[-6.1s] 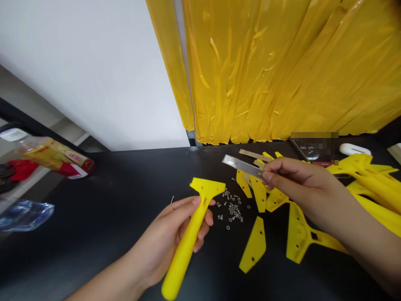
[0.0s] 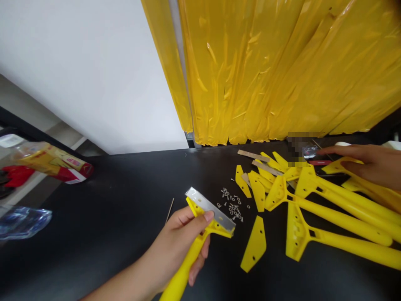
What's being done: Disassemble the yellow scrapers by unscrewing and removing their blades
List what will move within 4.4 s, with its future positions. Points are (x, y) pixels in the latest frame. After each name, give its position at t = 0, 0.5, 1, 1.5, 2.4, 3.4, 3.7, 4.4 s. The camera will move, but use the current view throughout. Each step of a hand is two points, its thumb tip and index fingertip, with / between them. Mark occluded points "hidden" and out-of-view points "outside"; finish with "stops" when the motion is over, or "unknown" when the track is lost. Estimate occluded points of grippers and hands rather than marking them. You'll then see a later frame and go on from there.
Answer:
yellow scraper handle: (195, 247) (196, 245) (195, 245) (194, 246) (201, 265) (202, 278) stops
yellow plastic cover plate: (254, 244) (254, 244) (254, 244) (258, 253) (240, 231) (229, 233) stops
metal scraper blade: (211, 208) (210, 207) (209, 206) (209, 205) (216, 214) (227, 216) (229, 219) (229, 219)
left hand: (213, 210)/(207, 238) (212, 209)/(208, 233) (211, 207)/(205, 236) (211, 207)/(207, 234) (224, 222)/(222, 239) (238, 239)/(230, 244) (230, 233)/(224, 245) (232, 235)/(225, 246)

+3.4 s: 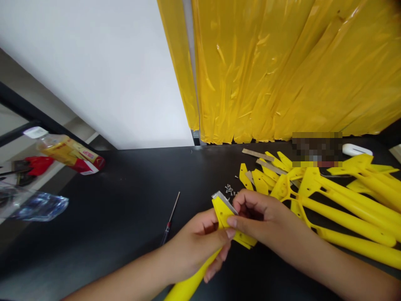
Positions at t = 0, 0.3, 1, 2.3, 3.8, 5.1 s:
yellow scraper handle: (206, 262) (204, 261) (204, 262) (206, 260) (209, 238) (234, 247)
yellow plastic cover plate: (232, 222) (230, 220) (230, 220) (231, 221) (255, 257) hidden
metal scraper blade: (231, 208) (232, 211) (232, 211) (234, 214) (264, 256) hidden
left hand: (240, 228)/(233, 234) (233, 223)/(227, 235) (235, 225)/(227, 236) (234, 220)/(230, 235) (235, 245)/(244, 224) (251, 272)/(256, 230)
right hand: (226, 221)/(237, 221) (231, 211)/(237, 219) (232, 212)/(236, 221) (234, 212)/(240, 225) (240, 207)/(243, 227) unknown

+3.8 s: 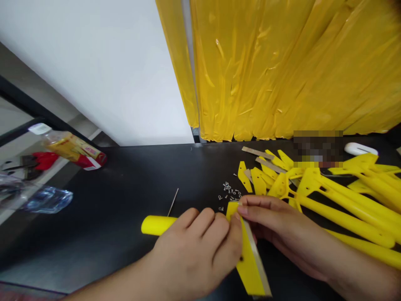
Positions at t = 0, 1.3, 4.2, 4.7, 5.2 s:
yellow scraper handle: (204, 234) (227, 243) (192, 236) (192, 236) (196, 239)
yellow plastic cover plate: (246, 253) hidden (213, 200) (214, 201) (214, 204)
metal scraper blade: (256, 253) hidden (216, 191) stops
left hand: (228, 242)/(238, 221) (243, 267)/(249, 228) (213, 203)/(209, 212) (214, 204)/(211, 211) (216, 205)/(214, 221)

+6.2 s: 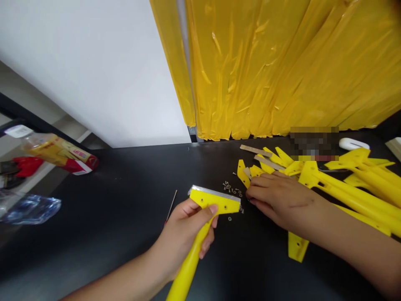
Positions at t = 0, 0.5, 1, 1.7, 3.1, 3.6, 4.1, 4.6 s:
yellow scraper handle: (197, 242) (196, 247) (199, 252) (198, 253) (197, 250) (198, 250) (197, 247) (197, 245)
yellow plastic cover plate: (214, 202) (215, 204) (220, 212) (219, 212) (216, 206) (217, 206) (213, 202) (212, 202)
metal scraper blade: (216, 193) (217, 194) (223, 200) (220, 201) (217, 195) (218, 196) (215, 193) (214, 191)
left hand: (219, 204)/(213, 223) (220, 206)/(214, 223) (222, 212)/(217, 230) (223, 213)/(217, 231) (220, 206)/(215, 227) (222, 207)/(217, 228) (218, 204)/(214, 226) (217, 203)/(212, 222)

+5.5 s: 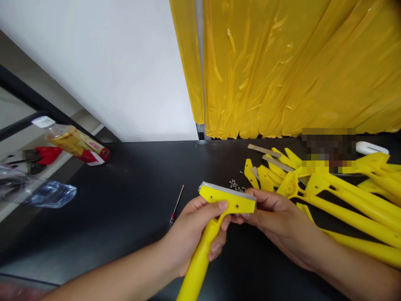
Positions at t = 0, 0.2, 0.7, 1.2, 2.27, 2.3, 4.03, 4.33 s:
yellow scraper handle: (206, 243) (205, 244) (202, 237) (202, 241) (203, 242) (203, 242) (184, 223) (185, 222)
yellow plastic cover plate: (227, 201) (227, 202) (220, 198) (223, 201) (221, 200) (221, 200) (203, 181) (202, 182)
metal scraper blade: (229, 191) (229, 191) (223, 188) (226, 191) (224, 191) (224, 191) (205, 173) (204, 173)
left hand: (227, 199)/(226, 226) (227, 199)/(227, 226) (227, 200)/(220, 221) (230, 202)/(222, 221) (228, 203)/(228, 220) (228, 203)/(228, 220) (210, 183)/(206, 199) (211, 183)/(206, 201)
right hand: (239, 209)/(237, 210) (237, 212)/(241, 216) (247, 213)/(240, 212) (241, 211)/(239, 217) (236, 209)/(243, 219) (236, 209)/(243, 219) (270, 210)/(257, 203) (256, 208)/(255, 215)

